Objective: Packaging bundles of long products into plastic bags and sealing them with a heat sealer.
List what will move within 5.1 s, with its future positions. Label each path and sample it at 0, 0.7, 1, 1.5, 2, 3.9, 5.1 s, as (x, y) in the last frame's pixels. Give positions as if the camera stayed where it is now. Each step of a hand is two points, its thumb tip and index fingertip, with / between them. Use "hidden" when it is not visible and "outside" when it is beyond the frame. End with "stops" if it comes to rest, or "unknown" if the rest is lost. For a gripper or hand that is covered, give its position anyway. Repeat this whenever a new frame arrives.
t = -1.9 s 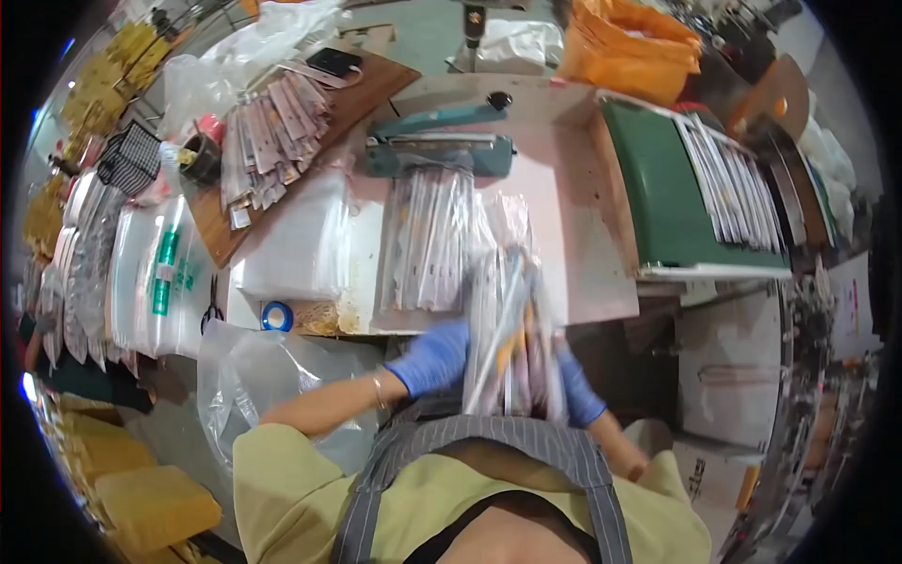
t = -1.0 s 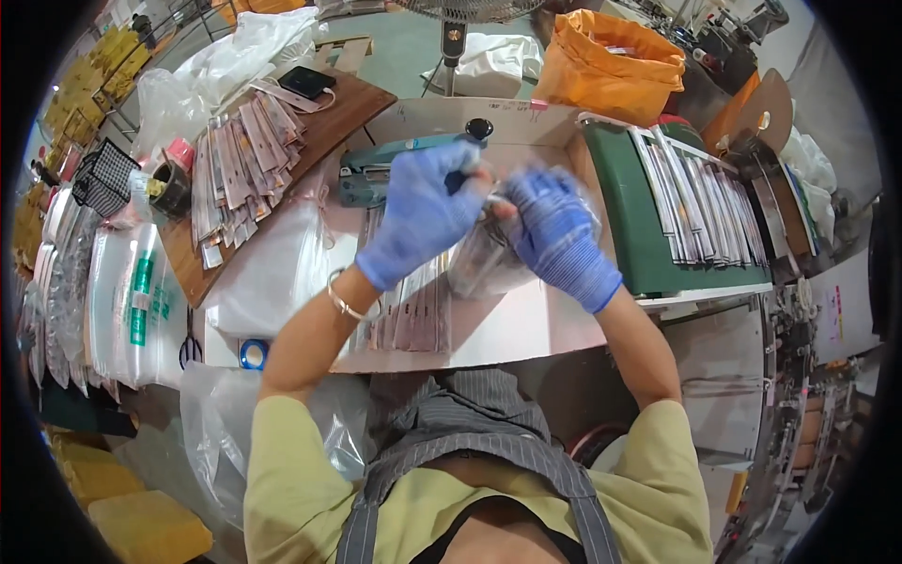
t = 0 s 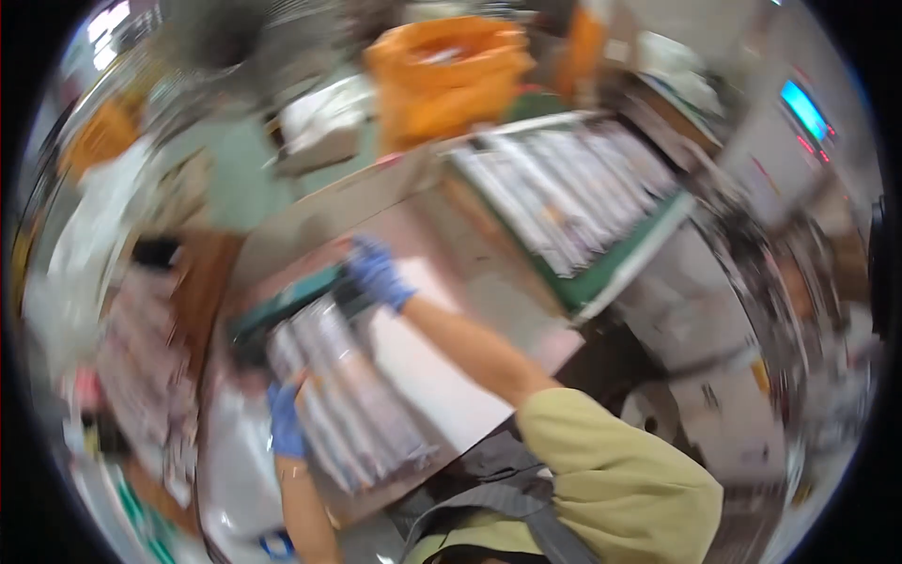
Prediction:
bagged bundle of long packets: (399, 434) (454, 449) (409, 560) outside hidden hidden hidden
bundle of long paper-wrapped packets: (345, 395) (455, 456) outside outside outside outside hidden
small clear plastic bag: (342, 388) (446, 440) (358, 531) outside outside hidden hidden
large clear plastic sack: outside outside outside outside outside outside (355, 552)
left hand: (301, 384)/(302, 373) (451, 480)/(430, 462) outside outside outside unknown
right hand: (342, 254)/(341, 247) (493, 454)/(478, 439) (452, 471)/(399, 444) outside outside (426, 544)/(409, 548) (327, 524)/(300, 509)

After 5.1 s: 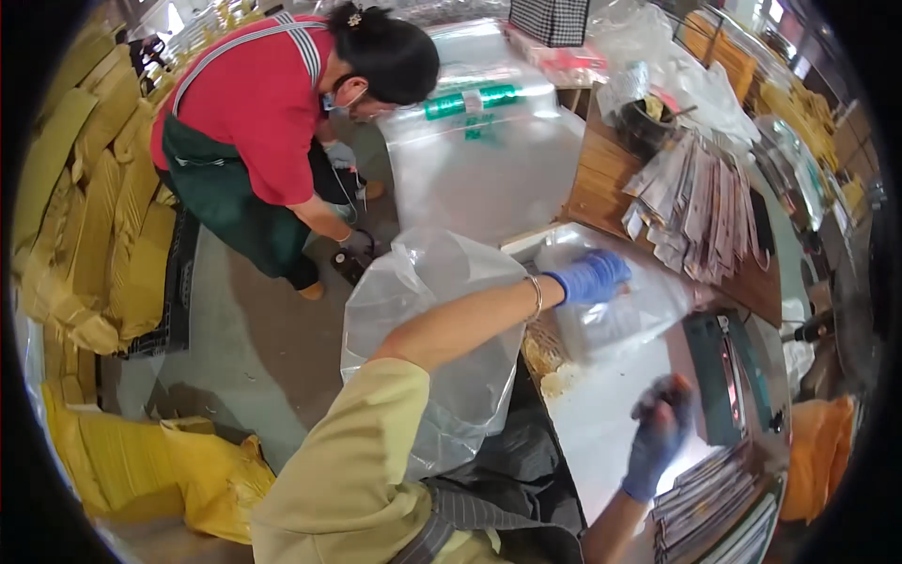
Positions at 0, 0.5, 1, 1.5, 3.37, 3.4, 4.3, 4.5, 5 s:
bundle of long paper-wrapped packets: hidden hidden hidden (741, 503) (749, 525) (750, 525) (568, 498) (579, 519) (705, 484)
small clear plastic bag: (620, 303) (632, 286) (653, 316) (768, 404) (768, 404) (768, 404) (635, 351) (648, 411) (708, 485)
left hand: (626, 303)/(618, 296) (657, 332)/(660, 316) (619, 317)/(653, 313) (679, 441)/(701, 415) (692, 532)/(750, 454) (691, 535)/(750, 459) (583, 409)/(617, 403) (582, 450)/(621, 448) (690, 439)/(704, 432)
right hand: (673, 418)/(679, 390) (671, 360)/(665, 362) (696, 348)/(724, 332) (751, 510)/(762, 507) (696, 549)/(755, 521) (696, 546)/(756, 518) (634, 410)/(625, 379) (610, 440)/(604, 412) (680, 508)/(700, 491)

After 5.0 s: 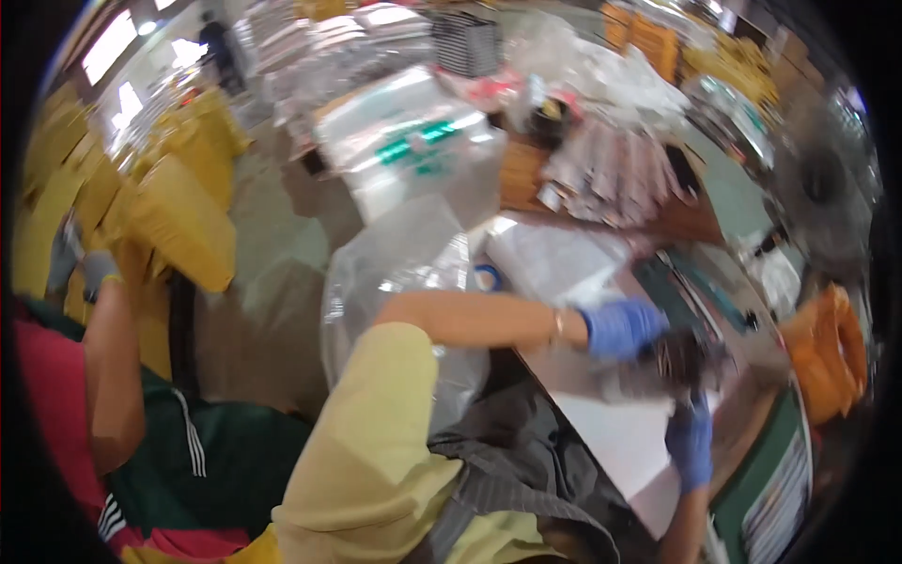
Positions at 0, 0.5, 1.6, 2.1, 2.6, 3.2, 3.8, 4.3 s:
bundle of long paper-wrapped packets: (662, 367) (745, 331) (646, 343) (625, 337) (595, 345) (592, 358) stops
small clear plastic bag: (662, 364) (719, 325) (650, 335) (628, 329) (598, 336) (594, 352) stops
left hand: (643, 344)/(654, 334) (705, 275)/(704, 278) (631, 328)/(633, 328) (543, 266)/(542, 258) (573, 286)/(568, 281) (607, 301)/(604, 298) (600, 277)/(599, 268) (597, 286)/(608, 263)
right hand: (674, 416)/(685, 394) (735, 326)/(755, 312) (722, 336)/(734, 325) (628, 341)/(660, 322) (614, 333)/(620, 322) (618, 310)/(612, 303) (621, 302)/(631, 305) (616, 318)/(627, 319)

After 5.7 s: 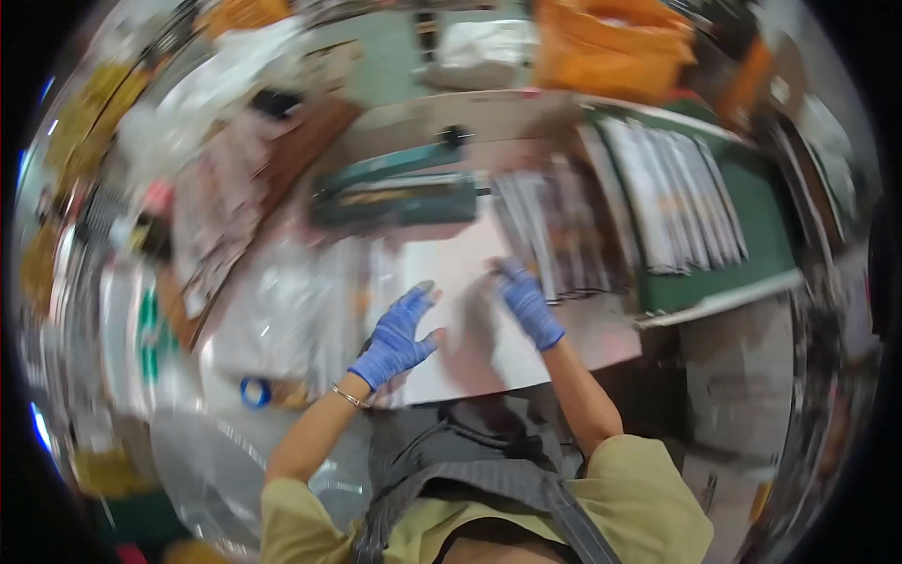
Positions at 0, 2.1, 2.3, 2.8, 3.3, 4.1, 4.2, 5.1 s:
bundle of long paper-wrapped packets: (552, 233) (505, 253) (490, 264) (476, 316) (476, 418) (441, 424) (473, 409) (448, 280)
small clear plastic bag: (289, 303) (289, 303) (289, 303) (289, 303) (289, 303) (351, 307) (406, 301) (450, 268)
left hand: (444, 329)/(440, 293) (518, 291)/(469, 223) (503, 357)/(417, 216) (478, 384)/(437, 239) (433, 385)/(444, 378) (379, 406)/(377, 389) (395, 355)/(438, 344) (347, 249)/(355, 233)
right hand: (510, 280)/(506, 271) (530, 277)/(523, 264) (522, 287)/(519, 242) (488, 357)/(473, 279) (423, 352)/(410, 348) (382, 359)/(372, 331) (447, 380)/(468, 306) (574, 281)/(567, 287)

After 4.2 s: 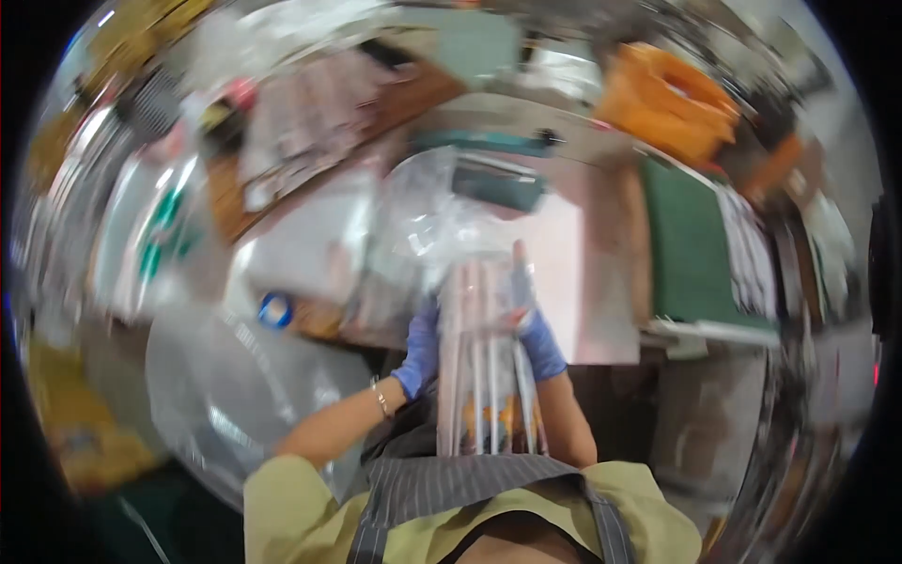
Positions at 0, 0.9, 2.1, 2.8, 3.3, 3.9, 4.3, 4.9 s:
large clear plastic sack: (240, 395) (240, 395) (240, 395) (240, 395) (240, 395) (267, 428) (301, 404) (232, 393)
teal heat sealer: (482, 169) (482, 169) (463, 171) stops
bundle of long paper-wrapped packets: (383, 289) (383, 289) (383, 289) (405, 273) (198, 292) (258, 438) hidden hidden
small clear plastic bag: (383, 285) (383, 285) (383, 285) (406, 275) (202, 285) (261, 436) hidden hidden
bundle of long paper-wrapped packets: (486, 364) (533, 219) (432, 256) (413, 270) (206, 253) (270, 412) hidden hidden
small clear plastic bag: (451, 254) (598, 206) (441, 213) (401, 236) (180, 271) (225, 448) hidden hidden
left hand: (428, 301)/(462, 303) (468, 171)/(473, 163) (426, 209)/(429, 213) (409, 239)/(377, 223) (179, 369)/(173, 341) (192, 448)/(182, 432) (181, 425)/(188, 431) (112, 347)/(115, 355)
right hand: (494, 311)/(507, 266) (620, 229)/(618, 228) (531, 159)/(529, 157) (438, 262)/(440, 254) (275, 385)/(231, 357) (308, 416)/(280, 384) (365, 401)/(362, 398) (318, 430)/(315, 418)

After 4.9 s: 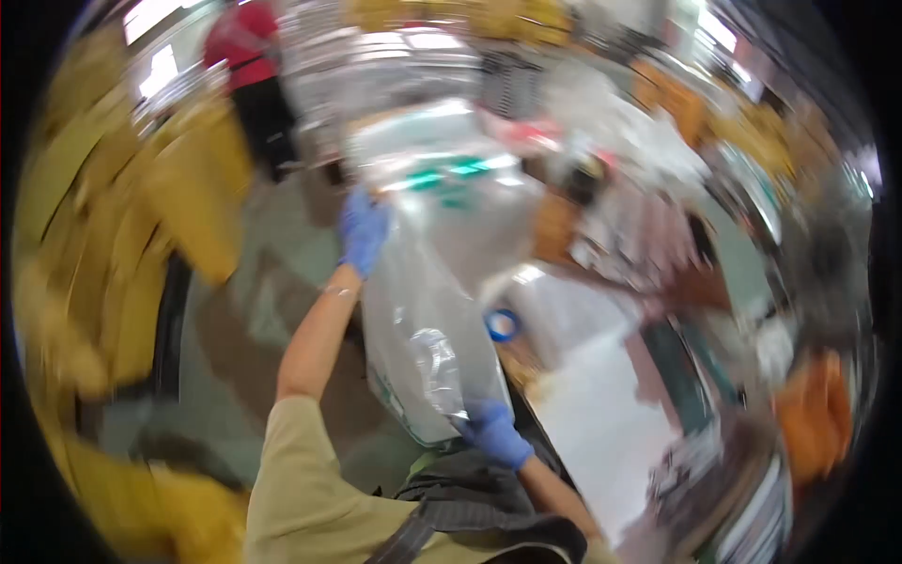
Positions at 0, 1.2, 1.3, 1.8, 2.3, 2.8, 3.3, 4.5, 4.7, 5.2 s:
bundle of long paper-wrapped packets: (691, 472) (728, 469) (716, 480) (698, 480) (749, 453) (664, 474) (578, 467) (596, 479) (562, 471) (623, 476)
small clear plastic bag: hidden hidden hidden hidden hidden (599, 331) (581, 326) (601, 364) (605, 370) (654, 420)
left hand: (385, 194)/(379, 200) (709, 419)/(706, 436) (715, 438)/(701, 419) (690, 435)/(686, 436) (690, 428)/(701, 420) (668, 435)/(666, 444) (560, 317)/(556, 310) (564, 369)/(586, 347) (556, 421)/(593, 413) (631, 450)/(629, 437)
right hand: (453, 419)/(459, 411) (735, 441)/(741, 448) (722, 463)/(722, 473) (705, 445)/(698, 432) (686, 481)/(751, 451) (682, 433)/(671, 420) (611, 414)/(598, 413) (630, 427)/(617, 424) (585, 391)/(589, 375) (662, 467)/(679, 445)

